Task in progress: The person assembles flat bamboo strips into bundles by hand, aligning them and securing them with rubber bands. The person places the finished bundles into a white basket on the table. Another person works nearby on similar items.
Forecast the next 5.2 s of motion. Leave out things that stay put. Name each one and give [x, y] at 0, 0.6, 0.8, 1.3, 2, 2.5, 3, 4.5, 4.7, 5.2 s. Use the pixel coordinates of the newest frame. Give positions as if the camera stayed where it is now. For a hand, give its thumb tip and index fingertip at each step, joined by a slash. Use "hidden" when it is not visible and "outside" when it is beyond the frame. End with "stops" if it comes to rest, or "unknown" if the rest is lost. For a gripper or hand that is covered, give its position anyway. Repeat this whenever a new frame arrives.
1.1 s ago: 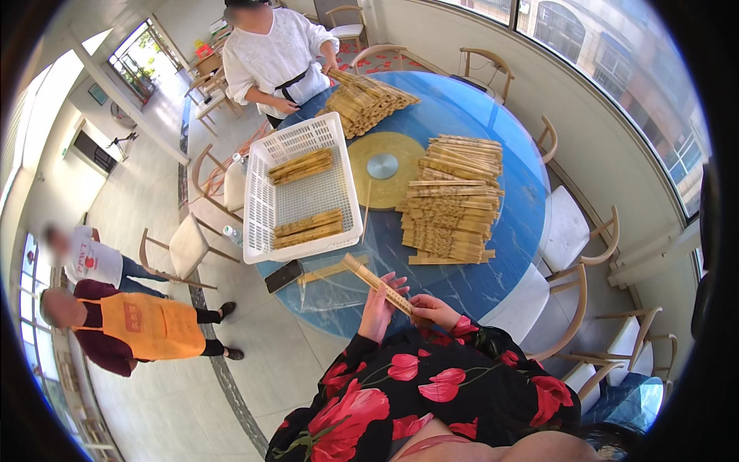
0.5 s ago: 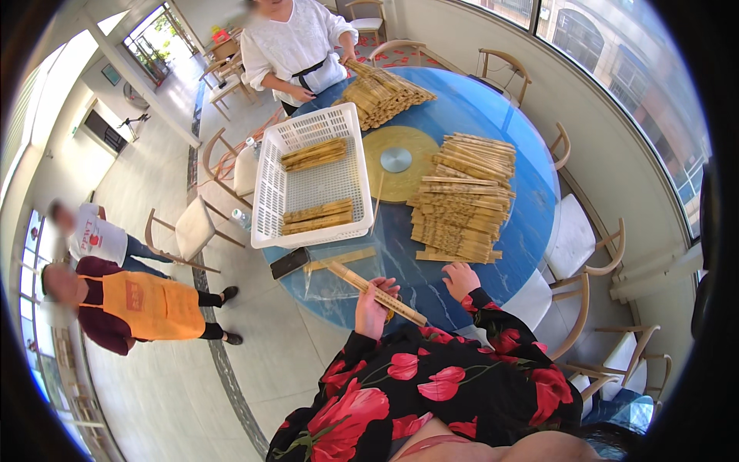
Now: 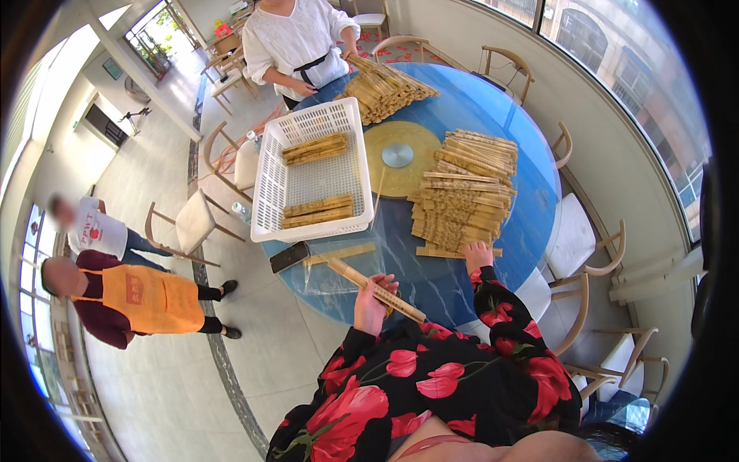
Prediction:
bundle of flat bamboo strips: hidden [378, 290] [376, 289] [375, 290] [382, 276] [377, 270] [377, 288] [380, 271] stops
flat bamboo strip: [460, 252] [460, 252] [459, 251] [448, 245] [381, 265] hidden hidden hidden hidden hidden
right hand: [468, 253]/[467, 249] [467, 251]/[468, 246] [465, 248]/[466, 244] [461, 257]/[462, 250] [415, 296]/[409, 272] [407, 297]/[403, 275] [418, 290]/[416, 289] [411, 289]/[402, 270] [413, 292]/[402, 273] [416, 298]/[403, 279]

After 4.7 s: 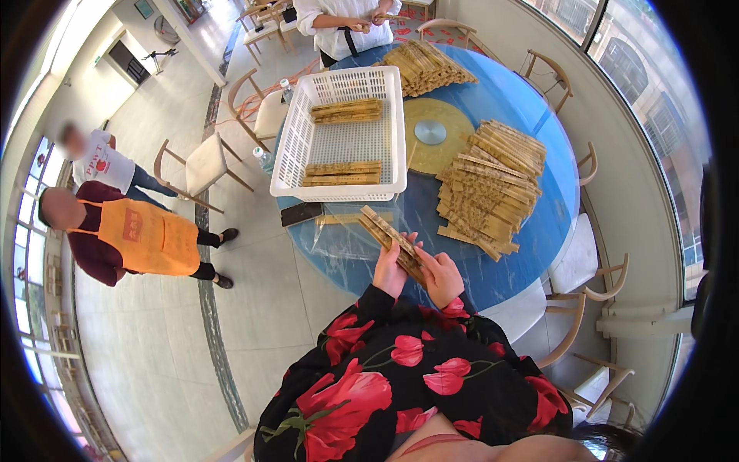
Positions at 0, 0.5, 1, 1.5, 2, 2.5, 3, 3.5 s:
bundle of flat bamboo strips: [394, 246] [393, 246] [388, 268] [384, 272] [391, 264] [382, 256] [390, 265] [377, 274]
flat bamboo strip: hidden hidden [478, 241] [477, 238] [399, 247] hidden hidden hidden
left hand: [393, 240]/[402, 234] [390, 240]/[399, 233] [379, 249]/[382, 256] [375, 250]/[377, 261] [385, 248]/[395, 249] [384, 242]/[388, 248] [384, 243]/[386, 257] [365, 248]/[368, 261]
right hand: [425, 270]/[419, 249] [427, 277]/[418, 255] [448, 259]/[454, 246] [478, 248]/[482, 240] [432, 279]/[427, 259] [416, 282]/[416, 262] [415, 284]/[406, 291] [478, 245]/[480, 239]

